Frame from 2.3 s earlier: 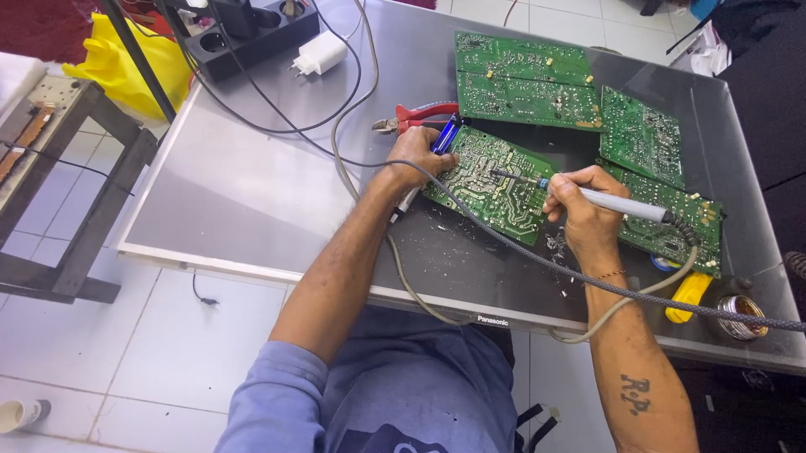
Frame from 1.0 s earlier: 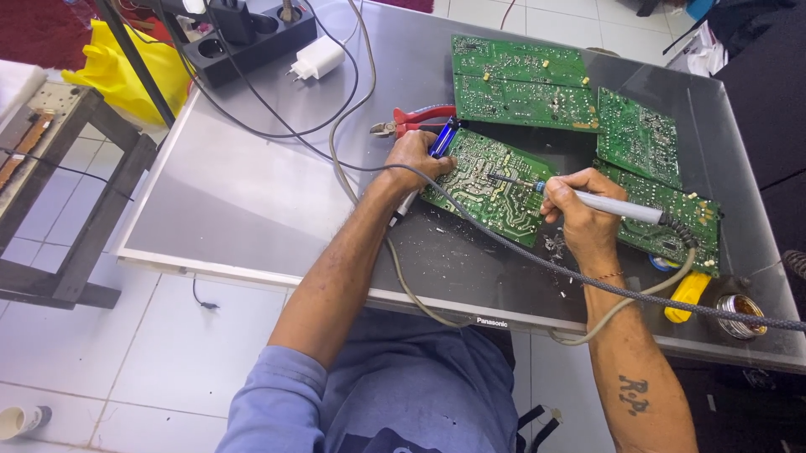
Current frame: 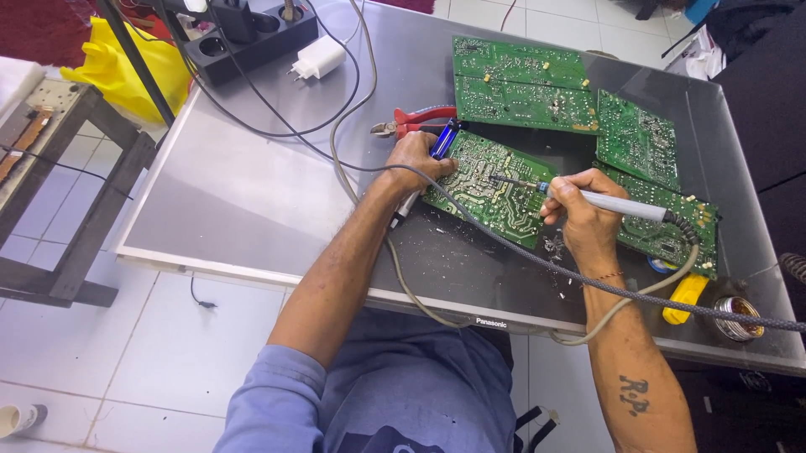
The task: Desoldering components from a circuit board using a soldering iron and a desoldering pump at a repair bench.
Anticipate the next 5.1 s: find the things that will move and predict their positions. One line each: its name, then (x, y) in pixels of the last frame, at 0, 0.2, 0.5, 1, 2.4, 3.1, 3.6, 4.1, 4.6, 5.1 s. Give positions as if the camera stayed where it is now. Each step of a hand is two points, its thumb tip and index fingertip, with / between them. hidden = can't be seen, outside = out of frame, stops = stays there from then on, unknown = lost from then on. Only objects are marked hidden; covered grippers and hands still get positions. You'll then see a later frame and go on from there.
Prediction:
blue and silver desoldering pump: (427, 167) (427, 168) (427, 169) (429, 125) (453, 104) (447, 116) (450, 120) (449, 120) (432, 112) (419, 151)
left hand: (457, 168)/(448, 165) (456, 169)/(449, 165) (457, 168)/(447, 166) (458, 84)/(459, 104) (463, 87)/(451, 88) (465, 107)/(444, 93) (470, 109)/(446, 96) (469, 110)/(449, 102) (436, 91)/(422, 85) (444, 139)/(425, 125)

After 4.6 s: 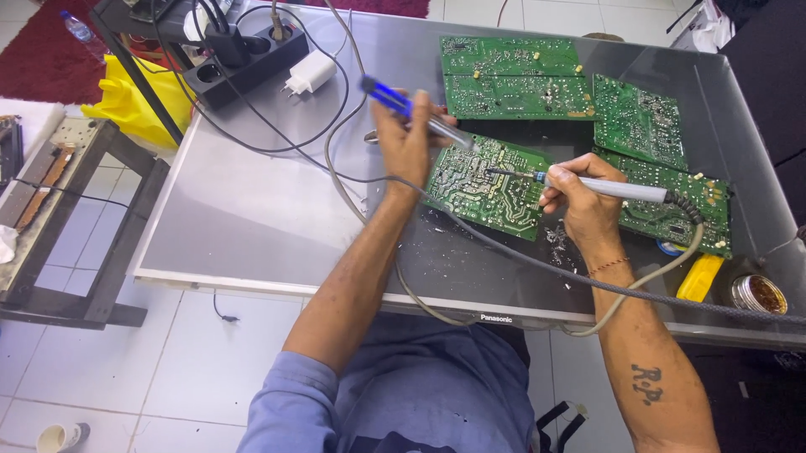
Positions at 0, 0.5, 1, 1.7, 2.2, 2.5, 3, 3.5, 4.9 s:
blue and silver desoldering pump: (418, 113) (415, 153) (419, 167) stops
left hand: (420, 93)/(407, 89) (438, 138)/(419, 127) (446, 167)/(435, 161) (441, 169)/(440, 161) (442, 167)/(439, 164) (441, 168)/(438, 165) (442, 164)/(438, 166) stops

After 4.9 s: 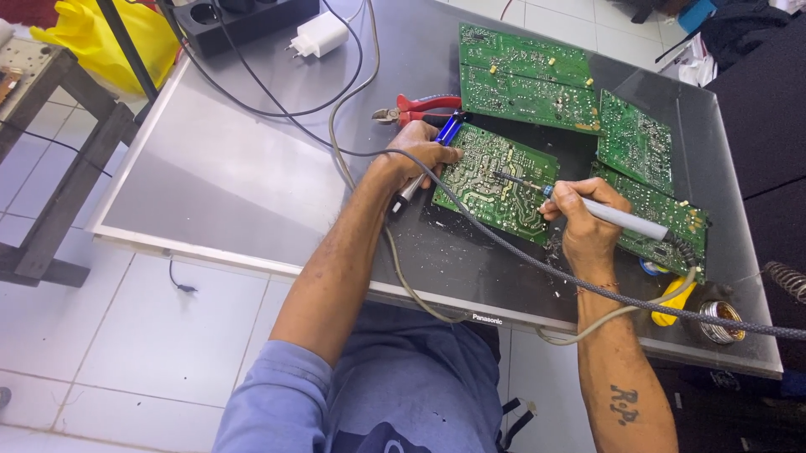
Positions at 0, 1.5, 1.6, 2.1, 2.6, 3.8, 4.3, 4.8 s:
grey soldering iron: (602, 210) (606, 211) (606, 211) (606, 210) (607, 209) (609, 192) (612, 193) (604, 212)
right hand: (556, 184)/(558, 190) (565, 183)/(564, 192) (564, 184)/(564, 191) (564, 184)/(564, 192) (564, 182)/(567, 193) (567, 175)/(568, 180) (571, 176)/(572, 183) (558, 186)/(561, 193)

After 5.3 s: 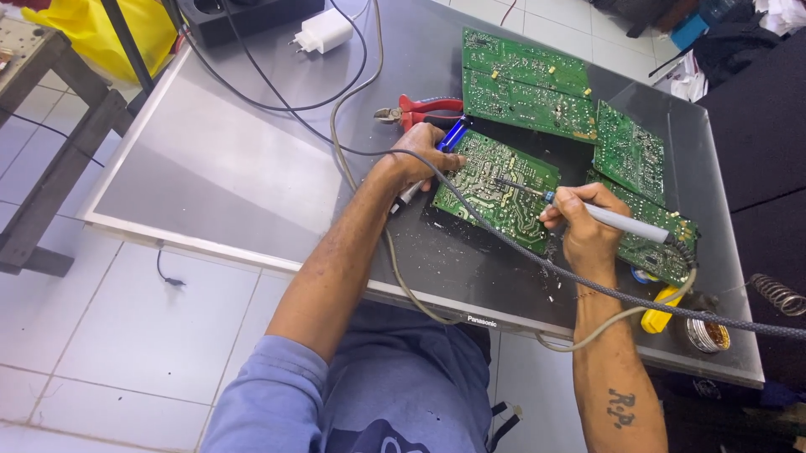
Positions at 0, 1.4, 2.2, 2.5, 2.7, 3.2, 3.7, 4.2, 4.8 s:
blue and silver desoldering pump: (431, 165) (439, 129) (487, 72) (488, 79) (488, 90) (465, 113) (464, 124) (460, 130) (454, 122)
left hand: (460, 165)/(453, 164) (487, 112)/(467, 122) (497, 20)/(513, 72) (492, 41)/(514, 51) (509, 73)/(502, 75) (481, 100)/(468, 100) (485, 107)/(468, 110) (473, 111)/(462, 119) (468, 102)/(454, 103)

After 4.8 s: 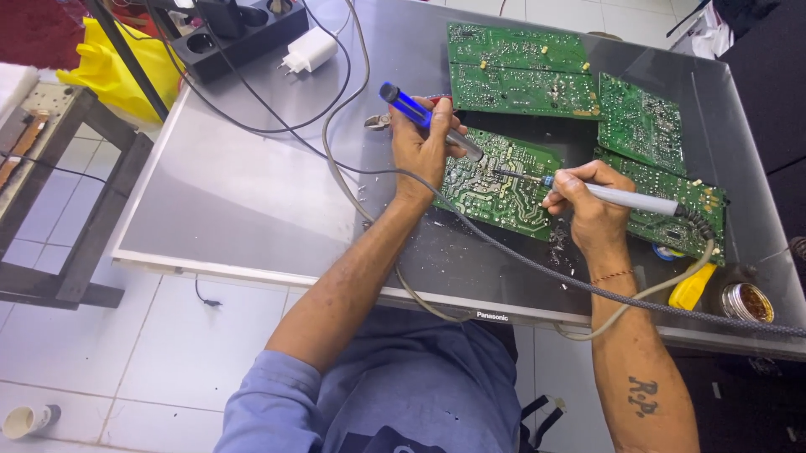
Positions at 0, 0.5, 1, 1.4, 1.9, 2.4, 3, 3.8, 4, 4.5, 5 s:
blue and silver desoldering pump: (433, 122) (436, 125) (439, 124) (444, 117) (445, 65) (477, 79) (487, 91) (459, 93) (425, 84) (429, 151) (432, 151)
left hand: (442, 100)/(432, 103) (448, 103)/(437, 106) (453, 106)/(440, 106) (457, 95)/(440, 83) (437, 8)/(457, 71) (492, 62)/(488, 54) (506, 79)/(495, 72) (462, 67)/(458, 68) (428, 52)/(432, 57) (454, 160)/(447, 154) (451, 160)/(447, 154)

